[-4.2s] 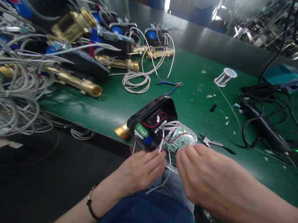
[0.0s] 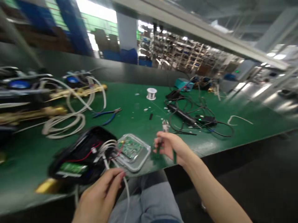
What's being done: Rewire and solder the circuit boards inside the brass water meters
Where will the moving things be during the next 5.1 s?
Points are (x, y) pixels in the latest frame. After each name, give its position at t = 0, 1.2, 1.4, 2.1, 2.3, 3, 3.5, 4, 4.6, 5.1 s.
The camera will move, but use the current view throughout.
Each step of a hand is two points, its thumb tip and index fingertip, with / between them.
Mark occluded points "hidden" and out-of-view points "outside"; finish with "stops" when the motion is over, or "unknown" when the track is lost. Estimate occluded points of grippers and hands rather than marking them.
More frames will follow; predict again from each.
green-handled cutting pliers: (166, 134) (125, 176) (120, 177) (119, 177) (119, 178) (119, 177) (119, 180) (145, 159) (126, 171) (118, 176)
white meter cable: (124, 178) (102, 178) (97, 176) (96, 175) (96, 176) (93, 177) (88, 174) (91, 183) (95, 192) (96, 190)
left hand: (123, 182)/(123, 178) (103, 166)/(107, 174) (101, 166)/(106, 173) (99, 167)/(105, 174) (100, 167)/(105, 175) (99, 166)/(105, 173) (93, 166)/(98, 181) (87, 168)/(91, 187) (98, 166)/(96, 184) (99, 166)/(97, 182)
right hand: (155, 135)/(156, 139) (123, 188)/(117, 172) (117, 190)/(112, 177) (116, 189)/(110, 186) (116, 190)/(110, 186) (115, 190)/(108, 187) (116, 196)/(114, 176) (128, 174)/(128, 165) (122, 182)/(117, 180) (114, 187)/(110, 188)

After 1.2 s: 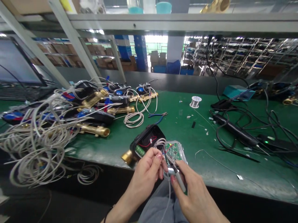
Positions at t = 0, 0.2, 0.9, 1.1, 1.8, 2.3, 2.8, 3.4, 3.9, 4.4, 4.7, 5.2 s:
green-handled cutting pliers: (175, 170) (171, 169) (171, 169) (171, 169) (170, 168) (168, 171) (194, 163) (177, 166) (171, 167) (169, 170) (169, 168) (204, 148)
white meter cable: (166, 162) (162, 160) (161, 158) (161, 159) (160, 159) (158, 156) (159, 163) (162, 171) (161, 169) (157, 153) (158, 153) (159, 172)
left hand: (163, 154)/(163, 162) (161, 154)/(163, 161) (160, 154)/(162, 161) (161, 154)/(162, 162) (161, 153)/(163, 160) (158, 151)/(158, 164) (152, 151)/(153, 167) (160, 153)/(157, 165) (160, 153)/(157, 165) (158, 151)/(157, 162) (155, 149)/(155, 163) (152, 157)/(159, 169)
right hand: (174, 180)/(169, 163) (169, 179)/(165, 166) (169, 177)/(164, 173) (169, 178)/(164, 173) (168, 178)/(163, 172) (166, 184)/(164, 166) (177, 169)/(177, 162) (174, 174)/(169, 170) (168, 175)/(164, 174) (163, 179)/(163, 177) (167, 169)/(169, 168) (201, 152)/(205, 145)

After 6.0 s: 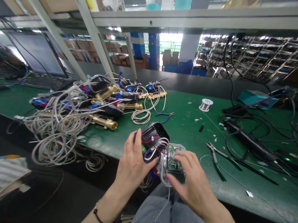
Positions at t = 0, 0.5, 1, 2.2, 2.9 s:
black water meter housing with brass pipe: (151, 141) (147, 132) (155, 138) (162, 133) (163, 135)
clear plastic cover with green circuit board: (174, 164) (169, 143) (185, 136) hidden hidden
white meter cable: (167, 185) (167, 185) (167, 185) (154, 154) (164, 133)
left hand: (155, 153)/(139, 129) (146, 144)/(133, 116) (152, 153)/(142, 121) (164, 147)/(156, 121) (162, 144)/(157, 121)
right hand: (170, 173)/(171, 161) (198, 146)/(188, 139) (208, 133)/(198, 131) (158, 124)/(159, 135) (167, 132)/(165, 141)

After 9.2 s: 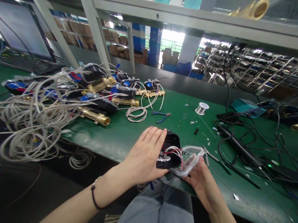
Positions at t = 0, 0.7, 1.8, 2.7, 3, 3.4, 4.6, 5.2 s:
black water meter housing with brass pipe: (167, 150) (166, 143) (158, 135) (155, 143) stops
clear plastic cover with green circuit board: (189, 160) (199, 136) (185, 158) (186, 163) (184, 162) stops
black tweezers: (244, 177) (244, 177) (244, 177) (269, 187) (218, 179) (207, 175) (201, 165) (202, 169)
left hand: (167, 165)/(167, 133) (167, 161)/(169, 129) (168, 149)/(165, 128) (186, 187)/(186, 183) (186, 188)/(192, 179) (192, 185)/(194, 177) stops
right hand: (199, 155)/(186, 152) (198, 139)/(203, 131) (188, 173)/(190, 169) (263, 192)/(261, 184) (221, 193)/(213, 177) (216, 194)/(205, 178) (210, 177)/(201, 177) (215, 189)/(203, 173)

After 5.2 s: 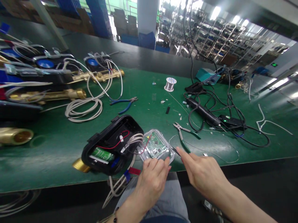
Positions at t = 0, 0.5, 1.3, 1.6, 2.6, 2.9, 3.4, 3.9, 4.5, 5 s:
clear plastic cover with green circuit board: (156, 148) (157, 148) (157, 148) (156, 148) (158, 151) (157, 152) (157, 156) (154, 156) stops
black tweezers: (175, 150) (172, 151) (176, 142) (173, 142) (176, 146) (177, 148) (181, 162) (178, 169) (174, 174) (177, 169)
left hand: (168, 168)/(171, 160) (169, 169)/(171, 160) (168, 169)/(170, 158) (168, 169)/(171, 158) (168, 174)/(173, 164) (168, 173)/(173, 164) (159, 183)/(168, 173) (158, 183)/(164, 176) (151, 189)/(159, 181) (159, 179)/(159, 176)
right hand: (189, 161)/(177, 150) (188, 172)/(178, 157) (184, 145)/(180, 150) (186, 152)/(182, 153) unknown

